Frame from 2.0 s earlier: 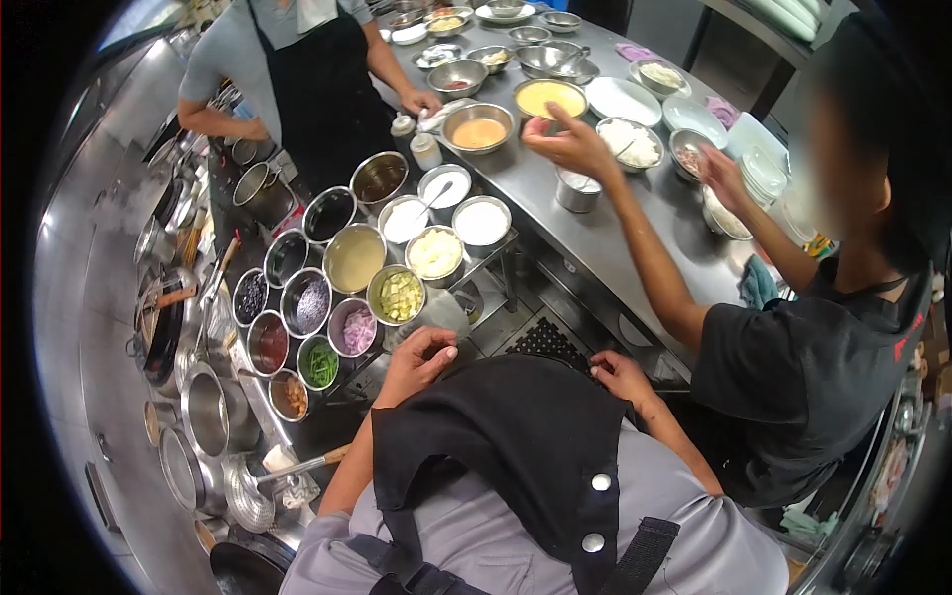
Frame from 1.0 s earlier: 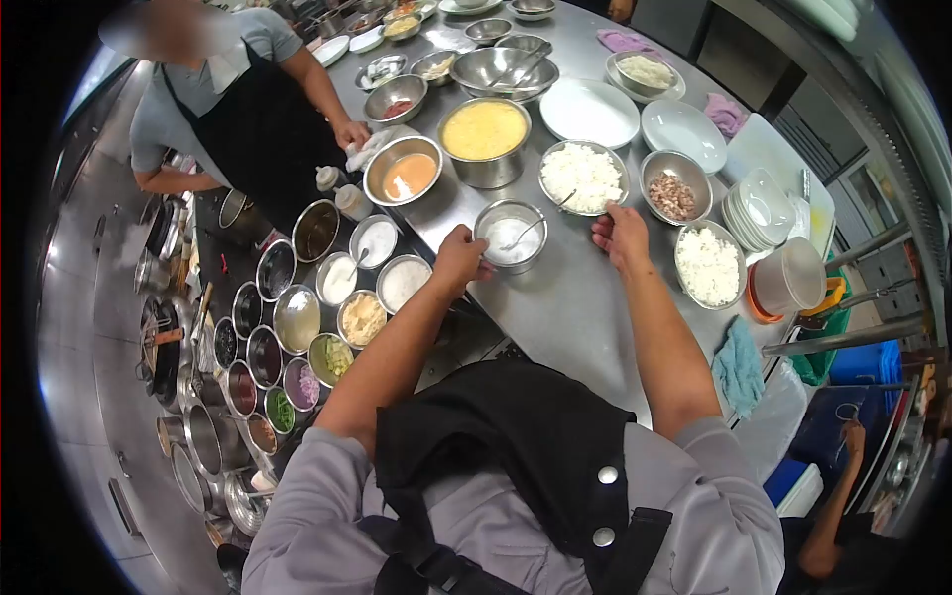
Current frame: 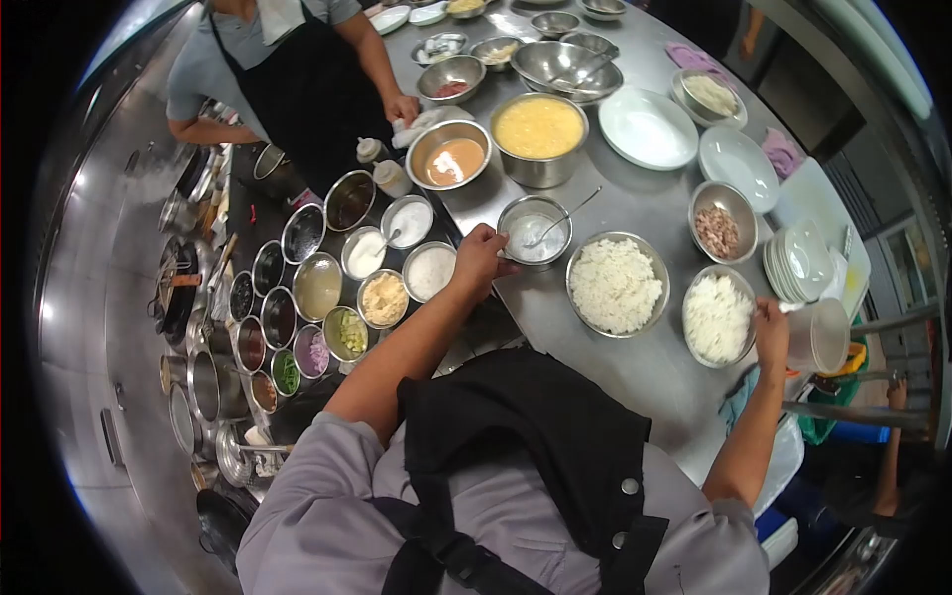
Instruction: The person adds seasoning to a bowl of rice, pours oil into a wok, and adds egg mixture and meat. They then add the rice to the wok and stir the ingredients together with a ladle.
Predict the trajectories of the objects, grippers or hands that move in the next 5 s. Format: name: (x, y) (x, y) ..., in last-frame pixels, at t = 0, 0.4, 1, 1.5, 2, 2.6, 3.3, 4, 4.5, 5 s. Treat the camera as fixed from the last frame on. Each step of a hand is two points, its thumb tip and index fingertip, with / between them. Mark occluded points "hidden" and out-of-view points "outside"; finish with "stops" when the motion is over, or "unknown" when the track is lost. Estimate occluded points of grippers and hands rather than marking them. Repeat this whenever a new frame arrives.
steel bowl of rice: (718, 315) (674, 352) (676, 358) (436, 358) (280, 455) (276, 399) (295, 353) (317, 325) (299, 345) (300, 343)
small steel pot of white slurry with spoon: (533, 231) (512, 206) stops
metal seasoning spoon: (385, 242) (385, 242) (385, 242) (385, 242) (380, 245) (373, 247) (393, 240) (362, 237) (417, 227) (431, 224)
left hand: (505, 231)/(501, 237) (448, 185)/(448, 192) (498, 286)/(499, 284) (388, 383)/(387, 386) (273, 489)/(274, 478) (264, 436)/(263, 429) (277, 386)/(278, 381) (291, 355)/(292, 353) (278, 378)/(279, 370) (279, 375)/(280, 369)
right hand: (760, 309)/(758, 299) (720, 347)/(716, 342) (707, 376)/(711, 382) (493, 351)/(499, 357) (431, 398)/(433, 390) (367, 233)/(371, 236) (403, 217)/(402, 220) (369, 220)/(368, 224) (417, 218)/(418, 219) (447, 209)/(446, 210)

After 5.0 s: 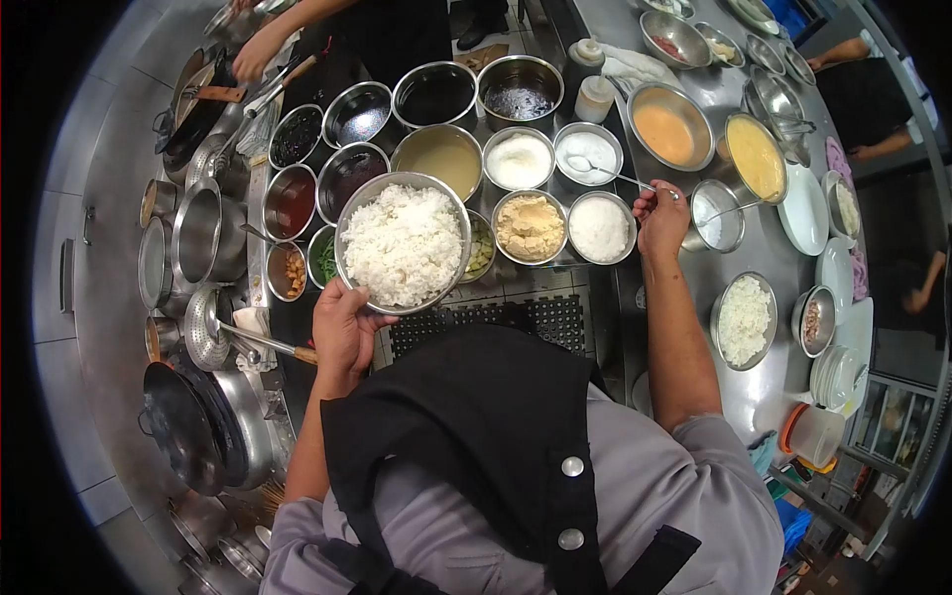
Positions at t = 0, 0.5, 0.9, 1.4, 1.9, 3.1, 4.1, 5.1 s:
steel bowl of rice: (402, 242) (408, 238) (409, 237) (450, 235) (407, 255) (459, 249) (763, 438) hidden
metal seasoning spoon: (613, 174) (611, 174) (611, 174) (575, 195) (574, 223) (561, 175) hidden hidden
long steel ladle with wooden handle: (256, 338) (256, 338) (256, 338) (256, 338) (256, 338) (256, 338) (256, 338) (187, 378)
left hand: (362, 284)/(366, 276) (366, 279)/(370, 271) (367, 276)/(371, 270) (402, 265)/(401, 264) (369, 294)/(372, 285) (409, 286)/(416, 271) (647, 417)/(651, 402) (230, 460)/(209, 464)
right hand: (661, 180)/(655, 178) (659, 181)/(653, 179) (658, 181)/(653, 179) (634, 192)/(624, 192) (621, 211)/(613, 212) (568, 178)/(578, 162) (787, 433)/(793, 419) (221, 411)/(209, 394)

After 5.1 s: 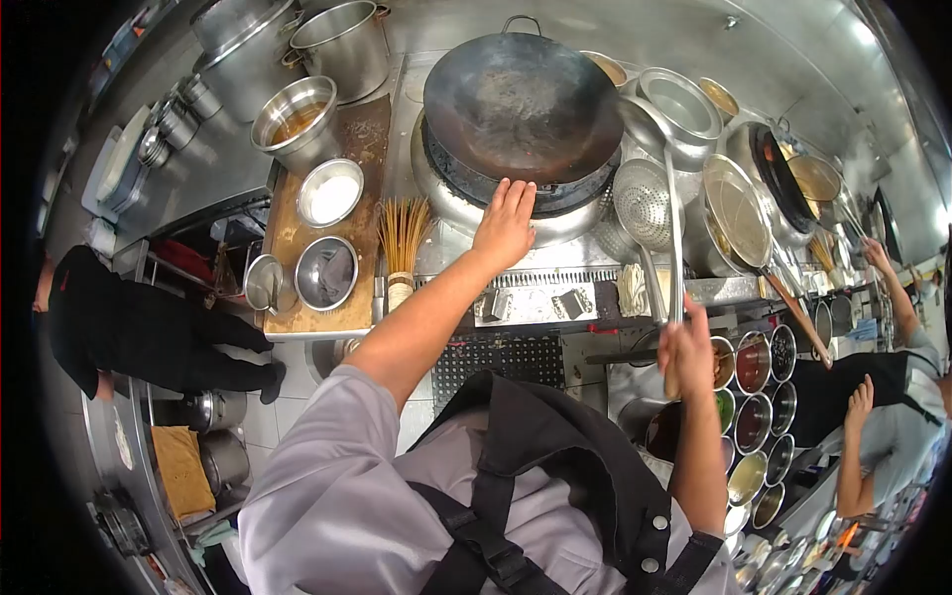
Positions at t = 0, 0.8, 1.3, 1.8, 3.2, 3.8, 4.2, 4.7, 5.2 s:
long steel ladle with wooden handle: (674, 231) (623, 206) (584, 197) (543, 100) (621, 132) (597, 153) (614, 152) (635, 186) (605, 165)
left hand: (533, 227)/(531, 184) (620, 350)/(620, 327) (604, 370)/(608, 351) (414, 397)/(406, 388) (578, 205)/(573, 194) (565, 193)/(556, 190) (481, 191)/(495, 171) (459, 390)/(448, 379) (444, 453)/(439, 449)
right hand: (670, 321)/(679, 294) (690, 266)/(677, 244) (672, 250)/(646, 232) (553, 181)/(556, 147) (632, 206)/(637, 177) (603, 202)/(607, 178) (637, 207)/(634, 181) (666, 235)/(662, 212) (623, 205)/(620, 186)

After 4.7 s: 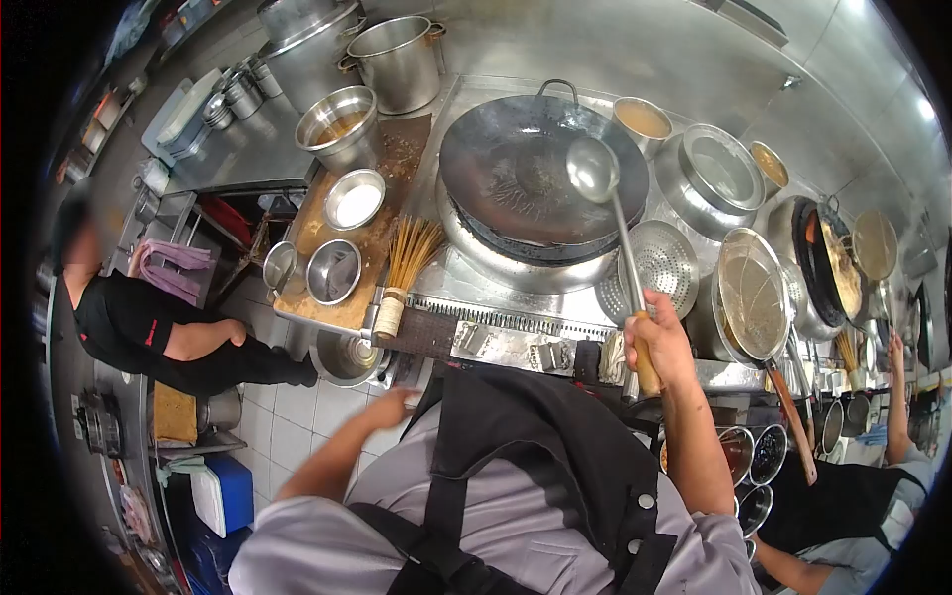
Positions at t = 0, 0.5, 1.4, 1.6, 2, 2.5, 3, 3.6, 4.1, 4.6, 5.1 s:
long steel ladle with wooden handle: (625, 253) (597, 228) (561, 226) (535, 233) (419, 194) (295, 138) (540, 176) (634, 257) (569, 233) (527, 250) (297, 151)
left hand: (418, 407)/(414, 395) (404, 459)/(402, 454) (335, 422)/(335, 410) (325, 409)/(324, 398) (315, 414)/(314, 403) (331, 449)/(325, 438) (361, 448)/(355, 439) (417, 408)/(420, 400) (345, 407)/(347, 403) (360, 382)/(362, 381) (330, 406)/(330, 402)
right hand: (634, 313)/(641, 286) (599, 272)/(605, 251) (568, 261)/(587, 252) (545, 267)/(565, 258) (456, 216)/(446, 232) (306, 142)/(315, 145) (552, 232)/(572, 201) (635, 327)/(650, 291) (573, 291)/(590, 268) (528, 343)/(547, 305) (297, 177)/(317, 157)

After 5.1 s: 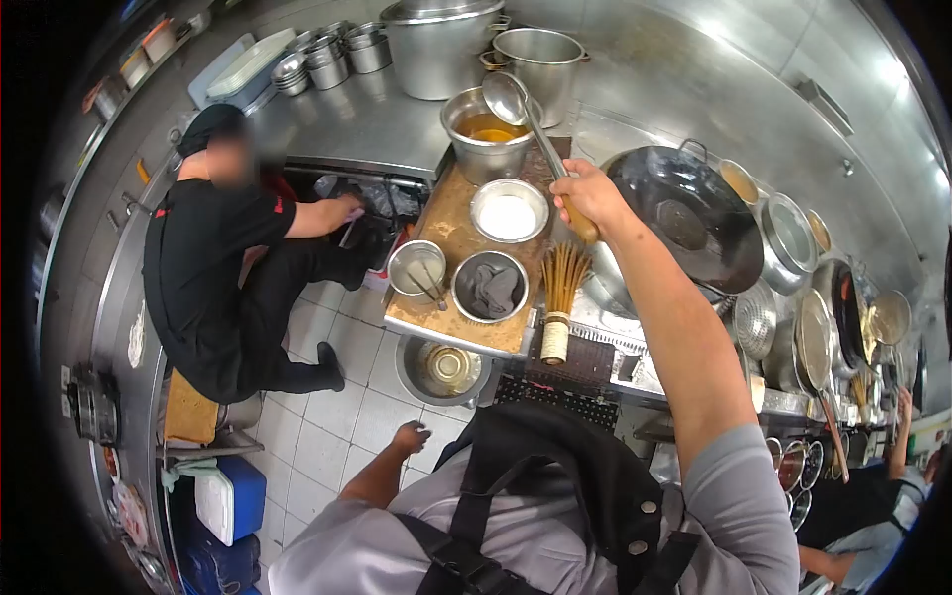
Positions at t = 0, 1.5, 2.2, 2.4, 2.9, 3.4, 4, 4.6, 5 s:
long steel ladle with wooden handle: (544, 149) (747, 545) outside outside hidden hidden hidden outside outside
left hand: (432, 429)/(427, 424) (539, 397)/(537, 391) outside outside outside outside outside outside outside
right hand: (551, 181)/(559, 163) (682, 593)/(706, 573) outside outside outside outside outside outside outside

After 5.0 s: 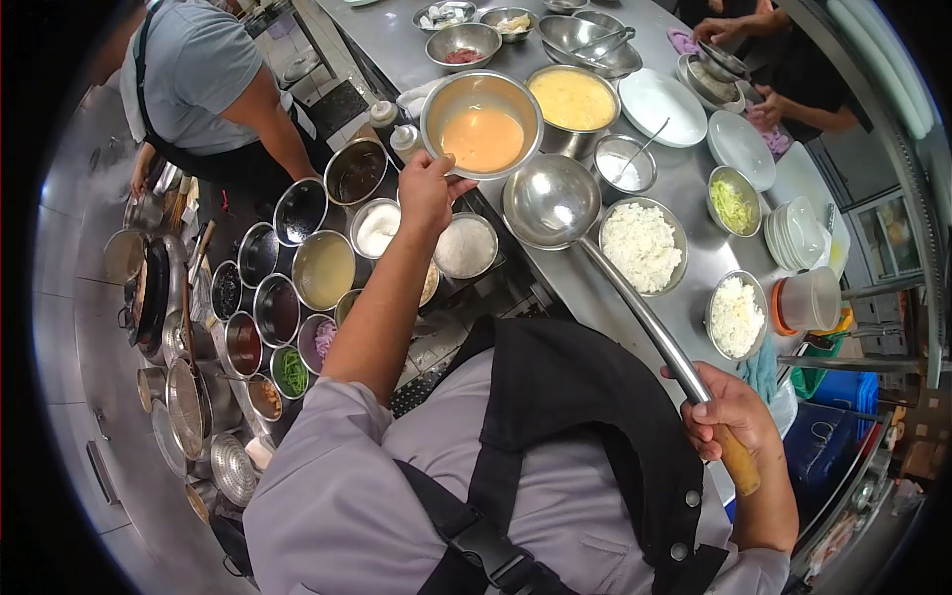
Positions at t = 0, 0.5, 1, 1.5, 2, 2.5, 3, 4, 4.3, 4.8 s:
long steel ladle with wooden handle: (628, 297) (648, 306) (651, 308) (651, 306) (650, 300) (663, 240) (664, 170) (645, 157) (655, 147) (684, 162)
steel bowl of diced meat: (538, 231) (538, 231) (538, 231) (538, 231) (538, 231) (538, 231) (537, 186) (522, 165) (527, 167) (543, 180)
steel bowl for egg mixture: (480, 125) (509, 130) (520, 126) (528, 110) (505, 105) (473, 115) stops
left hand: (450, 149)/(450, 153) (477, 157)/(475, 166) (488, 157)/(490, 156) (490, 141)/(494, 139) (478, 140)/(477, 145) (471, 166)/(469, 167) (504, 193)/(496, 195) (491, 180)/(483, 182) (497, 182)/(489, 184) (519, 189)/(509, 190)
right hand: (698, 410)/(669, 370) (704, 401)/(674, 365) (706, 404)/(675, 367) (704, 404)/(674, 368) (706, 402)/(674, 365) (735, 345)/(685, 303) (725, 225)/(678, 212) (698, 207)/(662, 196) (724, 197)/(673, 187) (773, 243)/(712, 217)

